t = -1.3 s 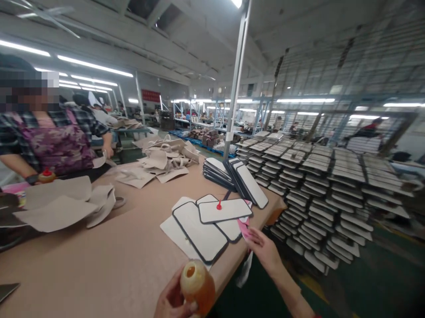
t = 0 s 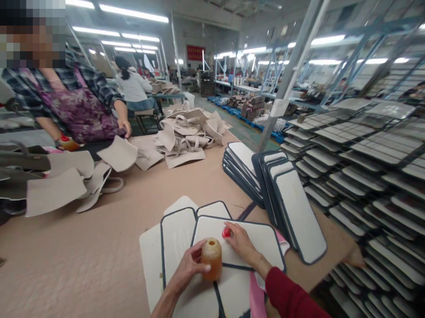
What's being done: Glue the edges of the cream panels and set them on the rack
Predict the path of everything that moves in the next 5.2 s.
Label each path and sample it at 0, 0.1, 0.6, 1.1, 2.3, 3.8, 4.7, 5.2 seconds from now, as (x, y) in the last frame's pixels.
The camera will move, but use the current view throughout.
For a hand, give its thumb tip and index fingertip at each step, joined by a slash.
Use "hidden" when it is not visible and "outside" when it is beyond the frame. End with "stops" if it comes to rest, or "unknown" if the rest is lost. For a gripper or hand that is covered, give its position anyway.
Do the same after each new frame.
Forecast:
red nozzle cap: (226, 232) (226, 233) (232, 236) (272, 245) (245, 248) (266, 233) (224, 257) (228, 237)
left hand: (210, 270)/(211, 239) (211, 268)/(212, 238) (211, 258)/(210, 235) (212, 262)/(209, 237) (204, 264)/(202, 240) stops
right hand: (222, 233)/(222, 225) (222, 234)/(222, 227) (227, 240)/(225, 230) (267, 249)/(265, 230) (242, 246)/(244, 241) (258, 225)/(261, 220) (220, 252)/(219, 240) (227, 241)/(226, 232)

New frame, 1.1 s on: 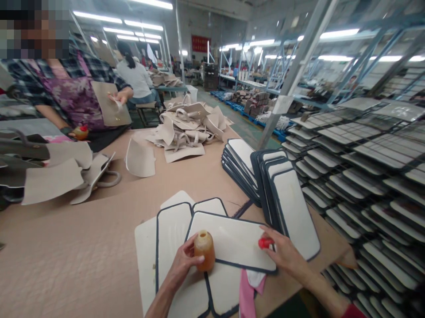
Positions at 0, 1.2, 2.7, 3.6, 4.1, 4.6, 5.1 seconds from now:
amber glue squeeze bottle: (204, 252) (196, 253) (198, 254) (196, 254) (198, 254) stops
red nozzle cap: (264, 243) (238, 245) (259, 231) (216, 252) (222, 233) (232, 232) (237, 217)
left hand: (204, 257)/(203, 233) (196, 258)/(196, 235) (197, 259)/(198, 235) (196, 257)/(197, 234) (197, 259)/(197, 235) (197, 258)/(196, 235) (195, 263)/(193, 238)
right hand: (260, 246)/(259, 228) (235, 242)/(238, 237) (253, 223)/(256, 218) (214, 247)/(214, 236) (221, 237)/(221, 228) (225, 228)/(226, 221) (245, 210)/(237, 212)

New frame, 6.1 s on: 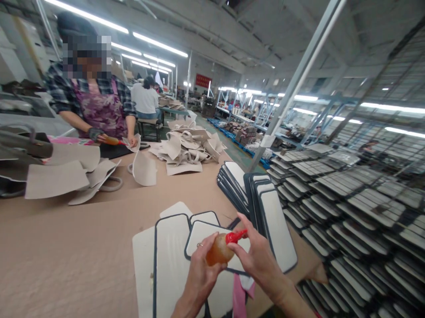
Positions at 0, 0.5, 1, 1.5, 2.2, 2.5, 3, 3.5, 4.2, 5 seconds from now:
amber glue squeeze bottle: (218, 251) (243, 262) outside outside outside outside outside outside outside hidden
red nozzle cap: (234, 237) (260, 249) (328, 286) outside outside (361, 302) (365, 293) (399, 314) outside outside
left hand: (223, 264)/(221, 235) (249, 281)/(246, 245) outside/(320, 290) outside outside/(354, 317) outside/(330, 287) outside/(361, 295) outside outside unknown
right hand: (233, 241)/(237, 214) (257, 254)/(260, 234) (337, 307)/(323, 276) outside outside outside/(393, 308) (392, 315)/(365, 274) outside/(376, 303) outside outside

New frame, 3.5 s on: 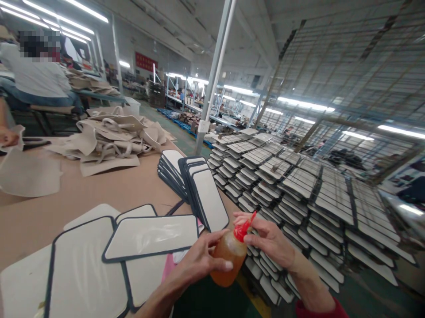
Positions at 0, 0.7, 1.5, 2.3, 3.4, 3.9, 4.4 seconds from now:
amber glue squeeze bottle: (228, 260) (232, 284) hidden (231, 297) (232, 281) (224, 239) (240, 244)
red nozzle cap: (242, 231) (248, 245) (241, 240) (250, 251) (243, 243) (235, 224) (260, 244)
left hand: (238, 269)/(242, 237) (236, 302)/(248, 266) unknown
right hand: (242, 237)/(234, 229) (252, 253)/(236, 240) (239, 250)/(237, 245) (253, 262)/(237, 246) (238, 249)/(240, 240) (229, 228)/(232, 223) (258, 244)/(296, 220)

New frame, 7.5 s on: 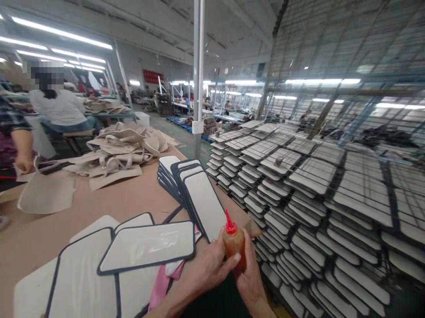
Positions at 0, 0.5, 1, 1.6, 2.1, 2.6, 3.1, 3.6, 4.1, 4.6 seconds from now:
amber glue squeeze bottle: (234, 249) (260, 245) (269, 241) (274, 245) (280, 243) (264, 274) (229, 268) (200, 280) (187, 242) (232, 257)
red nozzle cap: (230, 225) (253, 220) (262, 216) (279, 214) (289, 210) (258, 232) (221, 238) (200, 244) (182, 228) (235, 246)
left hand: (238, 257)/(237, 235) (264, 253)/(256, 248) (282, 261)/(267, 247) (279, 255)/(275, 234) (230, 217)/(243, 213) (274, 289)/(242, 221) (236, 286)/(221, 222) (199, 294)/(190, 228) (193, 247)/(168, 215) (233, 268)/(222, 225)
right hand: (233, 255)/(242, 231) (255, 253)/(264, 229) (263, 249)/(270, 224) (279, 257)/(277, 224) (291, 255)/(284, 235) (287, 289)/(259, 247) (244, 282)/(241, 229) (217, 287)/(208, 241) (243, 250)/(222, 253) (246, 256)/(216, 261)

